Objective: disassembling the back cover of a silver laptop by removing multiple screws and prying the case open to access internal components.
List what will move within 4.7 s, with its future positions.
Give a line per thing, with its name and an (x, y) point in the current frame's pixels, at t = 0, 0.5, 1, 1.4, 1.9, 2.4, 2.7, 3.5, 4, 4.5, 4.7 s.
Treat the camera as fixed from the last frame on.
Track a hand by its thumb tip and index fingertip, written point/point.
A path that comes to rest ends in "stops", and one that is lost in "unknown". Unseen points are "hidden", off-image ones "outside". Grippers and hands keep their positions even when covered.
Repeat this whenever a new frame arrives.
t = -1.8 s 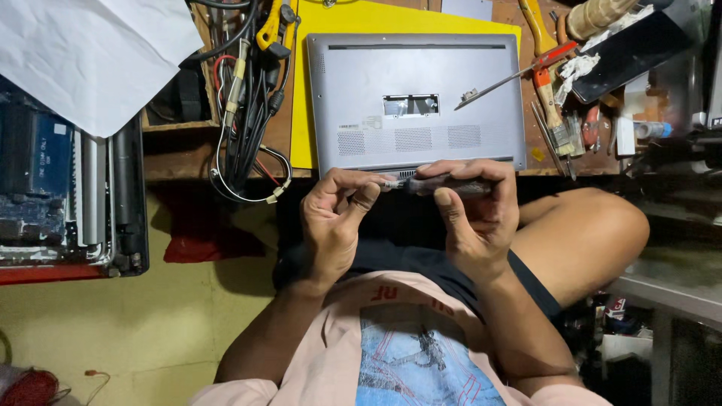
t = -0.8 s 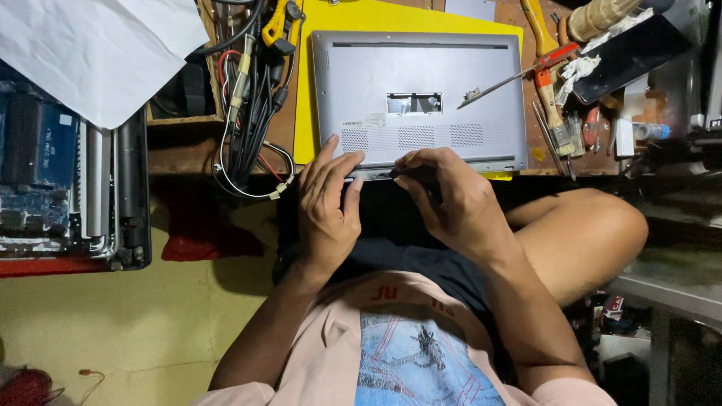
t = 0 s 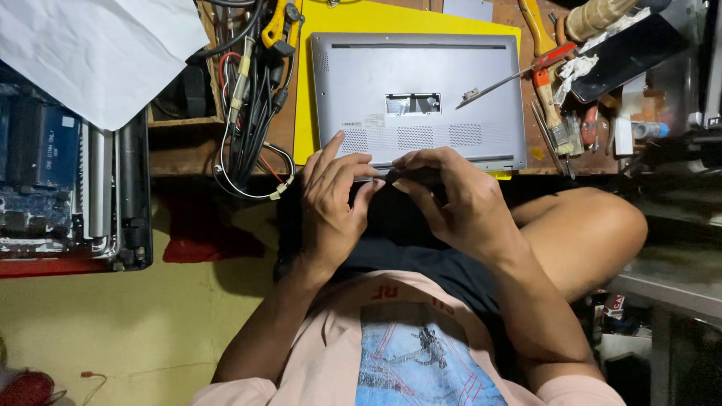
dark-handled screwdriver: (413, 176) (414, 178) (408, 176) (402, 177) (396, 166) (391, 169) hidden hidden (385, 165) (393, 168) (393, 168)
left hand: (381, 180)/(374, 172) (387, 182)/(378, 175) (383, 184)/(373, 163) (396, 184)/(381, 159) (393, 177)/(393, 161) (396, 181)/(390, 151) (382, 172)/(389, 153) (392, 170)/(391, 158) (379, 175)/(385, 167) (405, 186)/(391, 176) (393, 178)/(389, 164)
right hand: (401, 181)/(406, 162) (405, 185)/(407, 168) (397, 182)/(398, 167) (392, 183)/(411, 166) (396, 174)/(409, 167) (382, 178)/(409, 170) (388, 182)/(390, 168) (390, 180)/(397, 174) (383, 179)/(402, 169) (396, 173)/(411, 171) (381, 180)/(380, 153)

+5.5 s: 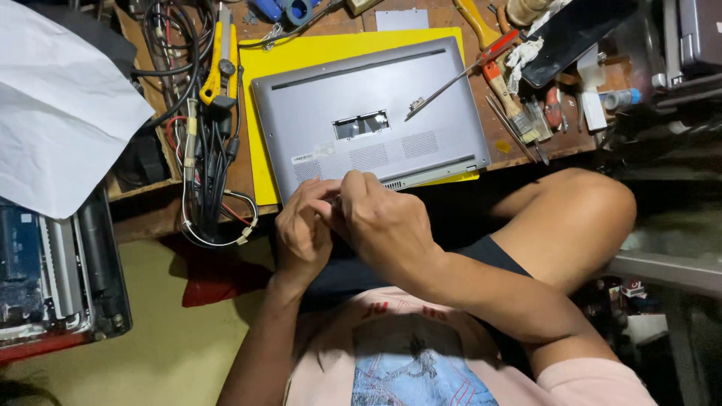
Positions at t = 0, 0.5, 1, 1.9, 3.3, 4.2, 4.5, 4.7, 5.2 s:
dark-handled screwdriver: (337, 202) (464, 141) (586, 93) (562, 116) (448, 164) (298, 213) (268, 230) hidden hidden
left hand: (328, 201)/(335, 197) (366, 150)/(369, 138) (426, 103)/(422, 103) (464, 108)/(466, 127) (381, 168)/(384, 178) (265, 222)/(267, 210) (280, 227)/(274, 213) (275, 227)/(277, 220) (286, 232)/(291, 218)
right hand: (341, 202)/(355, 202) (432, 150)/(448, 135) (604, 75)/(598, 92) (555, 117)/(567, 105) (431, 171)/(449, 152) (286, 228)/(282, 205) (269, 241)/(287, 231) (272, 262)/(248, 221) (277, 270)/(248, 225)

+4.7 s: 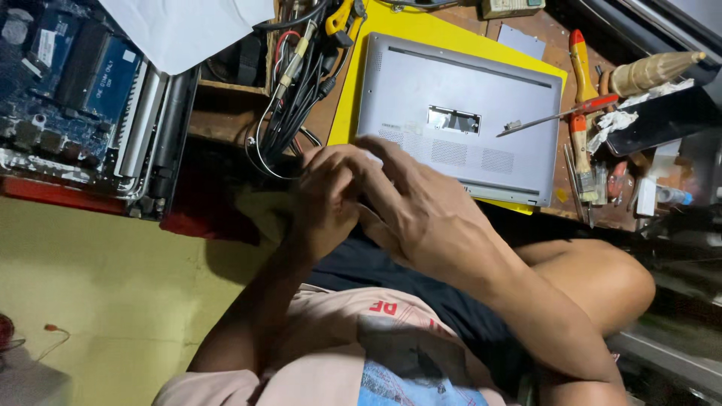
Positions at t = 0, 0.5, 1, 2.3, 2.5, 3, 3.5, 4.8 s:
left hand: (355, 178)/(363, 172) (363, 187)/(374, 176) (359, 179)/(374, 164) (371, 180)/(369, 167) (361, 181)/(370, 171) (362, 181)/(371, 160) (384, 181)/(379, 165) (372, 189)/(373, 162)
right hand: (358, 208)/(355, 158) (357, 218)/(352, 162) (379, 203)/(367, 175) (360, 200)/(377, 152) (384, 183)/(394, 188) (398, 193)/(386, 170) (390, 198)/(390, 189) (385, 193)/(374, 172)

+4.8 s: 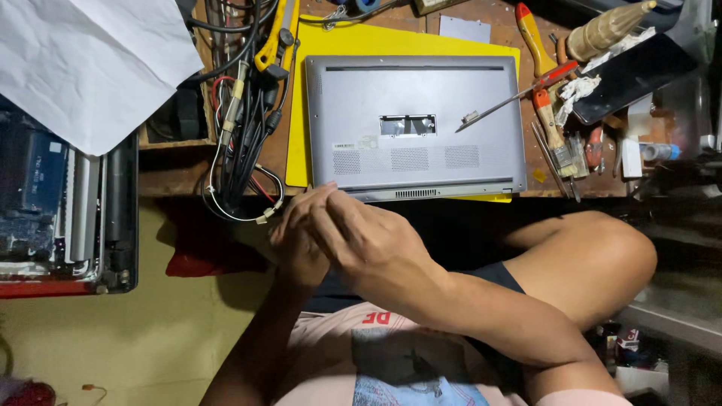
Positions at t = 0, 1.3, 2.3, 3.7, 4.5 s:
dark-handled screwdriver: hidden (343, 199) (405, 194) (435, 199) (576, 112)
left hand: (328, 219)/(325, 191) (294, 214)/(294, 185) (343, 207)/(341, 206) (397, 194)/(396, 190) (489, 119)/(481, 115)
right hand: (330, 227)/(316, 207) (325, 197)/(372, 200) (400, 180)/(410, 196) (429, 208)/(436, 188) (585, 119)/(593, 125)

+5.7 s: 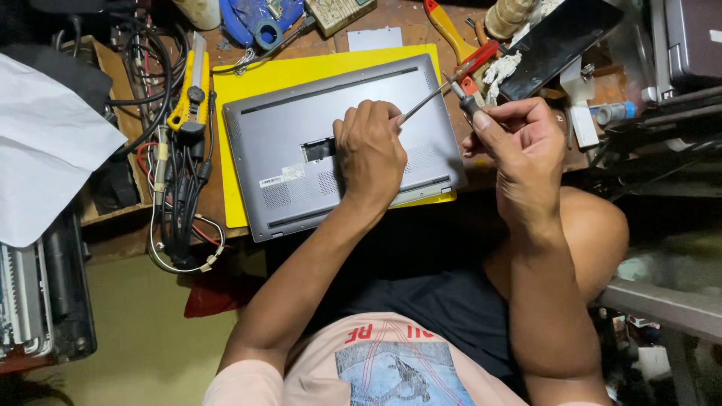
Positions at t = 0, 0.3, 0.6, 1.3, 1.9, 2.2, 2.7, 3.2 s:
dark-handled screwdriver: (472, 108) (439, 137) (417, 162) (362, 196) (331, 220) (295, 236) (257, 255) (238, 248)
left hand: (398, 117)/(396, 122) (384, 109)/(387, 116) (354, 146)/(362, 153) (277, 201)/(288, 203) (257, 224)/(269, 229) (229, 246)/(246, 253) (213, 258)/(228, 263) (232, 250)/(230, 235)
right hand: (477, 119)/(493, 117) (444, 143)/(450, 131) (421, 164)/(422, 153) (363, 196)/(365, 187) (324, 225)/(329, 213) (296, 247)/(307, 229) (255, 264)/(252, 240) (233, 257)/(229, 236)

